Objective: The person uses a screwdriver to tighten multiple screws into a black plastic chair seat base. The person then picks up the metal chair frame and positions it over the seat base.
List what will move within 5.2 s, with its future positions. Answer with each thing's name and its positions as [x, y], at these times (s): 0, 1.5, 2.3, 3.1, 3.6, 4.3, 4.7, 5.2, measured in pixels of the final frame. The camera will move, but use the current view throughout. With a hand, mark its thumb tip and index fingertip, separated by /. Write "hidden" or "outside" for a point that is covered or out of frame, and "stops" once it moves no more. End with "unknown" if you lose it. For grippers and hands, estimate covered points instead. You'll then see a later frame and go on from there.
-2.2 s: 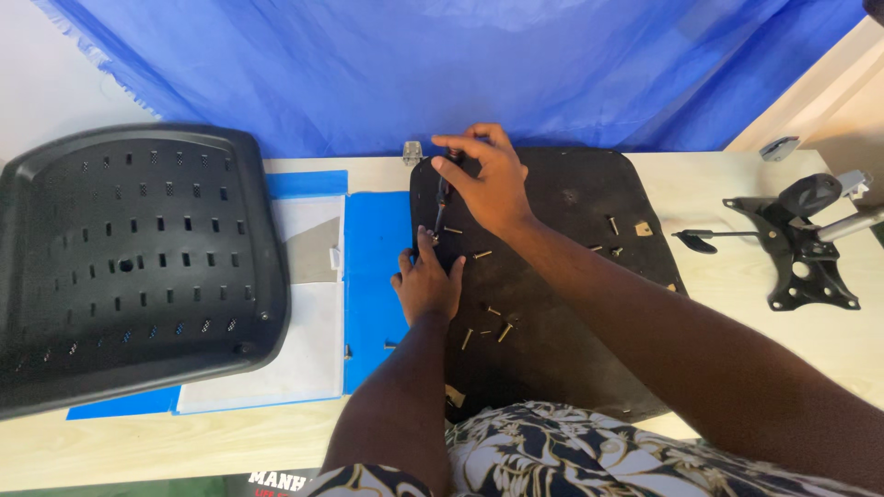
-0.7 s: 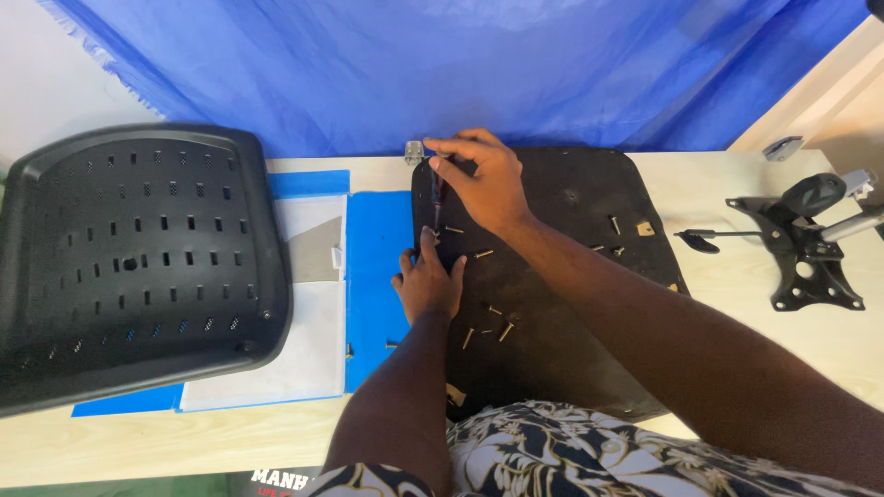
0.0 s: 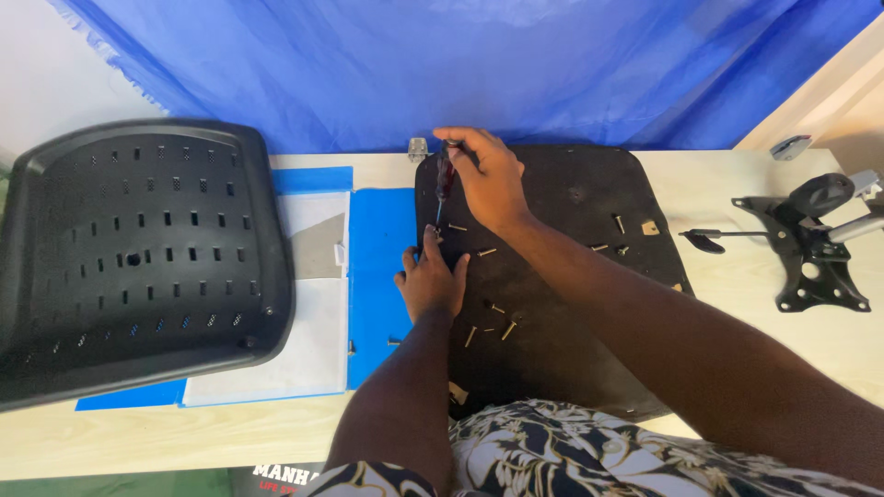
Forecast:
screwdriver with dark red handle: [443, 186] [443, 187] [451, 188] [531, 191] [571, 232] [637, 279] [664, 331] [663, 352]
bunch of metal screws: [490, 311] [490, 311] [490, 311] [490, 311] [492, 322] [501, 320] [513, 308] [526, 294]
left hand: [467, 259]/[426, 227] [468, 259]/[431, 229] [467, 260]/[433, 228] [459, 259]/[455, 237] [510, 282]/[492, 231] [537, 275]/[522, 236] [567, 316]/[534, 237] [546, 304]/[528, 244]
right hand: [450, 150]/[441, 132] [447, 159]/[437, 130] [461, 154]/[445, 138] [550, 160]/[555, 141] [603, 205]/[610, 188] [688, 224]/[693, 208] [677, 263]/[679, 256] [672, 284]/[674, 277]

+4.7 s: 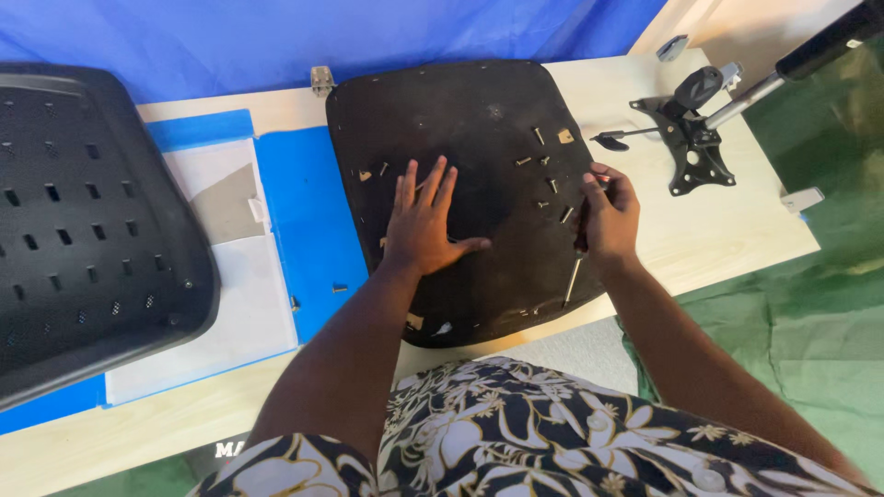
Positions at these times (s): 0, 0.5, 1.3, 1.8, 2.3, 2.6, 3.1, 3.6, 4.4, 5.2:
screwdriver with dark red handle: [580, 248] [582, 276] [555, 316] [532, 261] [545, 224] [531, 227] [484, 228] [429, 289] [414, 268] [512, 262]
bunch of metal screws: [435, 247] [448, 230] [370, 186] hidden hidden hidden hidden hidden hidden hidden
left hand: [489, 248]/[448, 168] [469, 238]/[444, 177] [385, 192]/[355, 155] [389, 190]/[385, 165] [389, 189]/[387, 167] [388, 190]/[385, 173] [377, 200]/[373, 195] [391, 210]/[386, 188] [427, 216]/[402, 187] [381, 201]/[377, 189]
right hand: [589, 181]/[591, 173] [585, 202]/[587, 194] [515, 253]/[538, 251] [503, 200]/[528, 179] [507, 170]/[542, 149] [484, 187]/[506, 174] [462, 201]/[474, 186] [402, 225]/[409, 218] [435, 217]/[440, 210] [491, 206]/[500, 209]

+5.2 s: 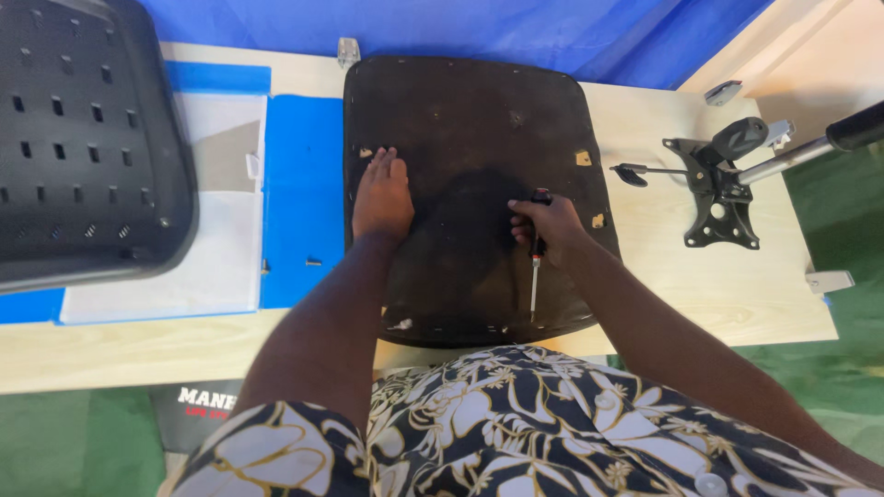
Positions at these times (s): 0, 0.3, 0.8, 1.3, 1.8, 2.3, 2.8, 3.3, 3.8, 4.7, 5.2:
screwdriver with dark red handle: [537, 251] [577, 261] [622, 250] [740, 258] [825, 237] [825, 237] [825, 237] [825, 237] [825, 237] [549, 302] [562, 342]
wheeled chair frame with metal post and mounting plate: [760, 171] [760, 171] [760, 171] [760, 171] [790, 206] [740, 208] [759, 199] [670, 159] [590, 112] [542, 77] [538, 87]
left hand: [402, 180]/[400, 167] [407, 174]/[398, 164] [513, 198]/[507, 167] [589, 229]/[589, 199] [693, 249]/[698, 229] [727, 256]/[731, 226] [665, 256]/[687, 206] [577, 236]/[569, 203] [486, 252]/[486, 208] [558, 316]/[535, 309] [543, 340]/[523, 333]
right hand: [511, 203]/[520, 208] [533, 211]/[544, 214] [540, 225]/[555, 203] [789, 174]/[864, 197] [825, 176]/[830, 182] [751, 181]/[748, 196] [800, 176]/[810, 186] [687, 152]/[697, 163] [575, 136]/[586, 140] [520, 116]/[529, 121] [519, 116]/[531, 124]

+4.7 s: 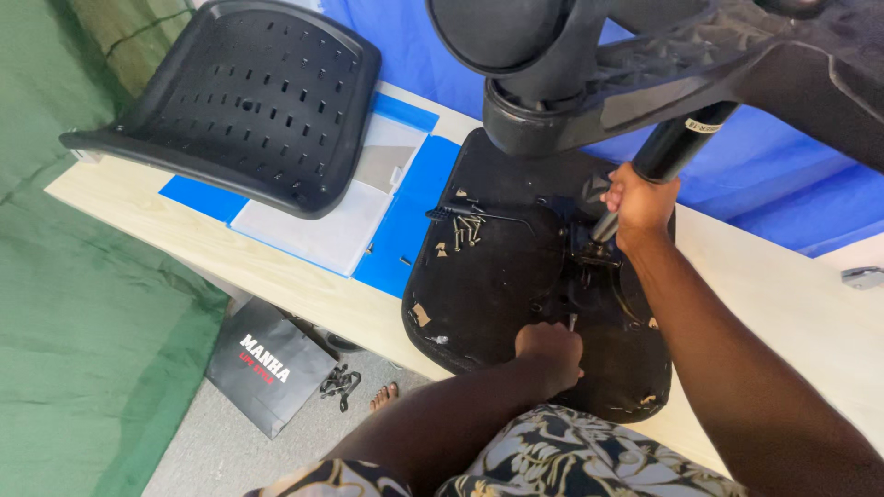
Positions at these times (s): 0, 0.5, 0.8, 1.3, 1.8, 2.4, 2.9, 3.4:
screwdriver with dark red handle: [573, 315] [566, 336] [558, 383] [529, 420] [556, 366] [622, 299] [628, 290] [620, 289]
wheeled chair frame with metal post and mounting plate: [656, 166] [649, 171] [651, 172] [646, 176] [655, 174] [647, 165] [643, 173] [643, 178]
left hand: [585, 378]/[566, 363] [558, 386]/[543, 375] [531, 418]/[510, 401] [491, 396]/[480, 410] [510, 320]/[505, 329] [528, 288]/[520, 264] [523, 302]/[524, 270] [521, 297]/[520, 267]
right hand: [617, 172]/[623, 178] [616, 171]/[624, 181] [614, 171]/[622, 179] [613, 173]/[618, 182] [619, 215]/[646, 213] [583, 298]/[597, 310] [583, 313]/[606, 302] [581, 318]/[600, 301]

